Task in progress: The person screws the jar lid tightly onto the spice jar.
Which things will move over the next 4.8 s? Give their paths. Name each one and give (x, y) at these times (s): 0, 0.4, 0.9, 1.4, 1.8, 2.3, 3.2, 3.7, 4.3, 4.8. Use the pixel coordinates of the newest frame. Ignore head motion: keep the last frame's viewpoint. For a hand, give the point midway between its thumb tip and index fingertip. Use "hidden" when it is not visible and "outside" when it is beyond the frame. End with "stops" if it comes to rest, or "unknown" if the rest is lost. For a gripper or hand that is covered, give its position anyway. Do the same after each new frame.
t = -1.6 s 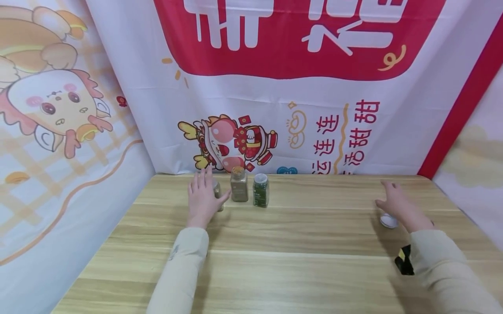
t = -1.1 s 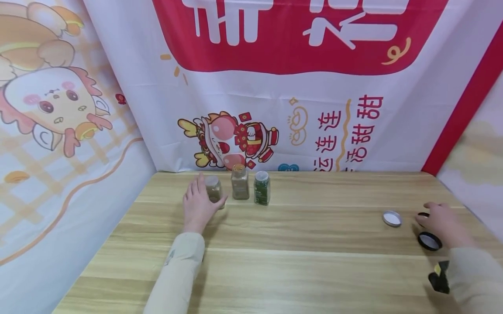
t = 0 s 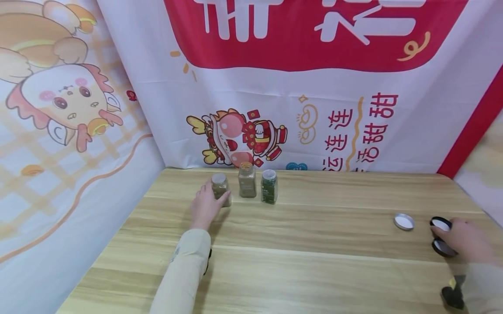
glass jar of olive-brown spice: (221, 190) (221, 190) (222, 190) (222, 190) (224, 191) (225, 191) (237, 196) (248, 199) (258, 202) (266, 204)
black jar lid with white liner: (441, 225) (441, 218) (419, 204) (391, 195) (365, 193) (343, 192) (332, 192) (327, 194) (323, 194) (323, 193)
left hand: (217, 185) (217, 184) (218, 185) (218, 185) (218, 187) (219, 186) (233, 190) (245, 192) (254, 195) (263, 197)
right hand: (443, 231) (442, 225) (414, 208) (383, 196) (358, 193) (338, 192) (326, 190) (323, 191) (319, 192) (317, 192)

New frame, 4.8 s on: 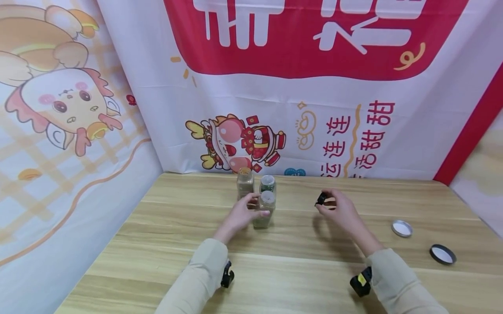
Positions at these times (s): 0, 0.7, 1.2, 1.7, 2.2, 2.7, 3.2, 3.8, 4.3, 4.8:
glass jar of olive-brown spice: (265, 209) (272, 212) stops
black jar lid with white liner: (321, 199) (318, 199) (310, 196) (301, 194) (299, 194) (293, 195) (287, 196) stops
left hand: (261, 202) (270, 204) (272, 203) stops
right hand: (315, 197) (312, 197) (306, 196) (296, 193) (294, 193) (287, 194) (281, 195) stops

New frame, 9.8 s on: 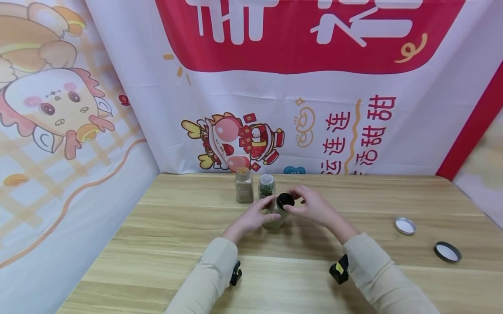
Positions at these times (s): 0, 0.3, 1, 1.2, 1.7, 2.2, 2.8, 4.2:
glass jar of olive-brown spice: (277, 214) (276, 214) (276, 214) (277, 214) (278, 214) (279, 214) (279, 212) (290, 209)
black jar lid with white liner: (285, 201) (284, 201) (284, 201) (286, 201) (287, 202) (288, 202) (290, 202) (295, 194)
left hand: (275, 204) (274, 203) (274, 204) (275, 204) (275, 205) (277, 206) (279, 207) (287, 201)
right hand: (281, 201) (279, 199) (280, 200) (281, 201) (280, 203) (282, 203) (284, 203) (299, 197)

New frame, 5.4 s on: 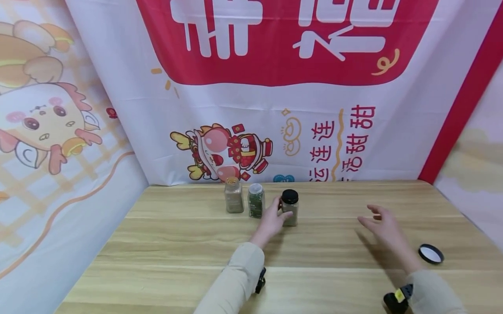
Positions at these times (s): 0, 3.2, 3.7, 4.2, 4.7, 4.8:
black jar lid with white liner: (431, 254) hidden hidden hidden (411, 223) (406, 222)
left hand: (283, 202) (255, 200) stops

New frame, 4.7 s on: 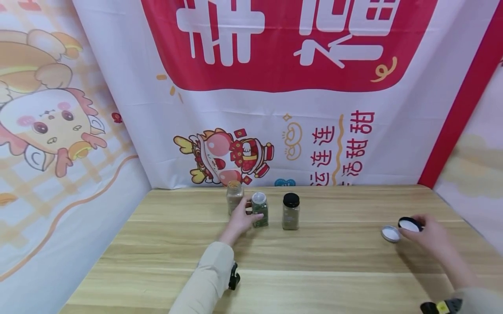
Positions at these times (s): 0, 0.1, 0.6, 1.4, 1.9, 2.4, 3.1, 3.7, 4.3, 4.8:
glass jar of green herbs: (260, 210) (260, 210) (260, 211) (260, 216) (261, 218) (263, 220) (266, 222) stops
black jar lid with white liner: (410, 225) (406, 225) (386, 218) (353, 210) (338, 206) (328, 207) (320, 206) (314, 204) (307, 203) (303, 203)
left hand: (255, 206) (255, 207) (256, 208) (255, 213) (257, 213) (258, 214) (262, 216) stops
right hand: (402, 222) (399, 221) (379, 216) (346, 210) (331, 205) (321, 204) (315, 204) (308, 201) (303, 201) (299, 201)

